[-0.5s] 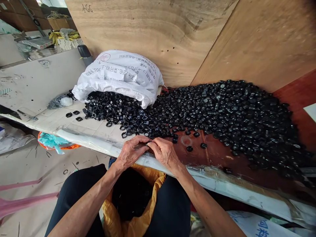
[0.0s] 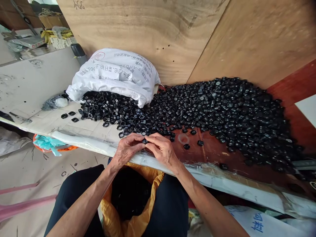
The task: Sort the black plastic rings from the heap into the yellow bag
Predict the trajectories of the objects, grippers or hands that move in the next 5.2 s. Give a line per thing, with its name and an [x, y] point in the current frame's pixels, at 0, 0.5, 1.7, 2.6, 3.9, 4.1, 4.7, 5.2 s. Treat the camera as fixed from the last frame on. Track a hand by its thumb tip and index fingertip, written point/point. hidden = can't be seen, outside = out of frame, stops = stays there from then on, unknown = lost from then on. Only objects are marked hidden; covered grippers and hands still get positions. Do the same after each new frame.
black plastic ring: [145, 141] [145, 145] [133, 160] [133, 165] hidden hidden hidden hidden
left hand: [145, 145]/[143, 141] [146, 147]/[146, 142] [132, 164]/[130, 156] [130, 170]/[130, 162] [140, 140]/[139, 133] [142, 139]/[140, 133] [142, 140]/[143, 135] [142, 139]/[144, 135]
right hand: [148, 143]/[142, 139] [149, 141]/[147, 133] [137, 161]/[136, 162] [134, 168]/[132, 168] [146, 137]/[139, 135] [145, 137]/[142, 135] stops

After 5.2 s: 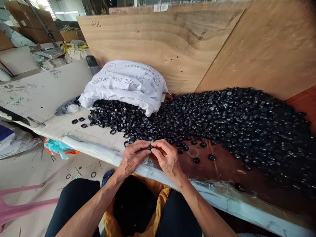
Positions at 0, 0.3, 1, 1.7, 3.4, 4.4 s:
black plastic ring: [150, 147] [151, 146] [150, 145] [149, 146] [157, 144] [155, 141]
left hand: [150, 149]/[152, 145] [149, 149]/[151, 143] [151, 149]/[149, 142] [150, 149]/[150, 143] [157, 148]/[158, 142] [155, 144]/[156, 140]
right hand: [155, 147]/[151, 146] [155, 146]/[153, 139] [153, 148]/[151, 148] [153, 146]/[152, 148] [164, 143]/[163, 140] [159, 141]/[159, 135]

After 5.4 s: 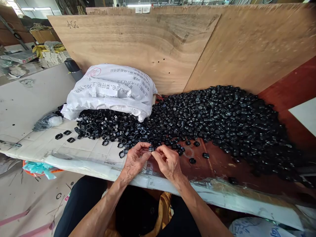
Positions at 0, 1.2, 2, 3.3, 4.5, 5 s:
black plastic ring: [152, 149] [150, 171] [146, 185] hidden hidden hidden
black plastic ring: hidden hidden hidden [142, 159] [149, 159] [150, 160]
left hand: [152, 152]/[150, 146] [146, 175]/[152, 168] [135, 177]/[135, 167] [142, 161]/[142, 155] [149, 164]/[148, 157] [150, 165]/[147, 159]
right hand: [155, 151]/[155, 155] [151, 165]/[154, 174] [170, 175]/[174, 168] [160, 168]/[157, 165] [153, 162]/[150, 159] [156, 161]/[153, 157]

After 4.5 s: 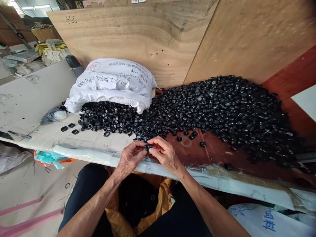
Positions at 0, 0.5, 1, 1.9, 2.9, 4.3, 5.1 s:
black plastic ring: [147, 147] [147, 148] [147, 147] [147, 149] [142, 169] [144, 156] [71, 153]
left hand: [147, 151]/[146, 146] [147, 152]/[145, 147] [146, 152]/[144, 147] [146, 153]/[147, 148] [137, 174]/[141, 168] [146, 157]/[148, 155] [150, 161]/[149, 151]
right hand: [150, 149]/[147, 146] [153, 148]/[150, 145] [150, 148]/[150, 146] [149, 149]/[146, 151] [144, 171]/[143, 171] [145, 158]/[141, 156] [66, 159]/[72, 152]

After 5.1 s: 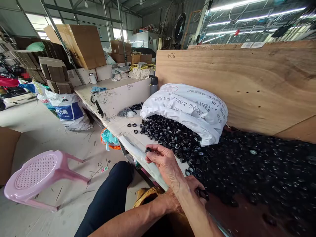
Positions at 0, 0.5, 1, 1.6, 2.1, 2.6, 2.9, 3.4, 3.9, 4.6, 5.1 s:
black plastic ring: hidden hidden hidden [202, 181] [203, 186] [212, 188] [210, 186] [210, 188] [210, 188] [209, 190] [211, 188]

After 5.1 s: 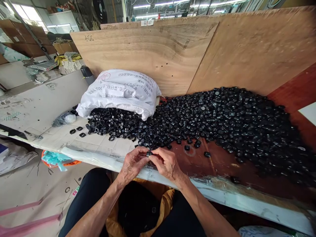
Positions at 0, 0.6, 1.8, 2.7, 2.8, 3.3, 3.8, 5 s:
black plastic ring: [149, 153] [148, 159] [145, 205] hidden hidden hidden hidden hidden
black plastic cap: hidden hidden hidden [152, 157] [153, 157] [147, 154] [145, 154] [143, 155]
left hand: [149, 157]/[148, 151] [150, 164]/[149, 158] [141, 193]/[147, 198] [140, 156]/[143, 151] [140, 155]/[143, 151] [141, 157]/[144, 152] stops
right hand: [151, 156]/[151, 156] [152, 162]/[148, 160] [143, 202]/[148, 216] [152, 159]/[153, 157] [151, 159]/[151, 156] [146, 157]/[144, 150] [146, 155]/[145, 155] [145, 157]/[147, 164]

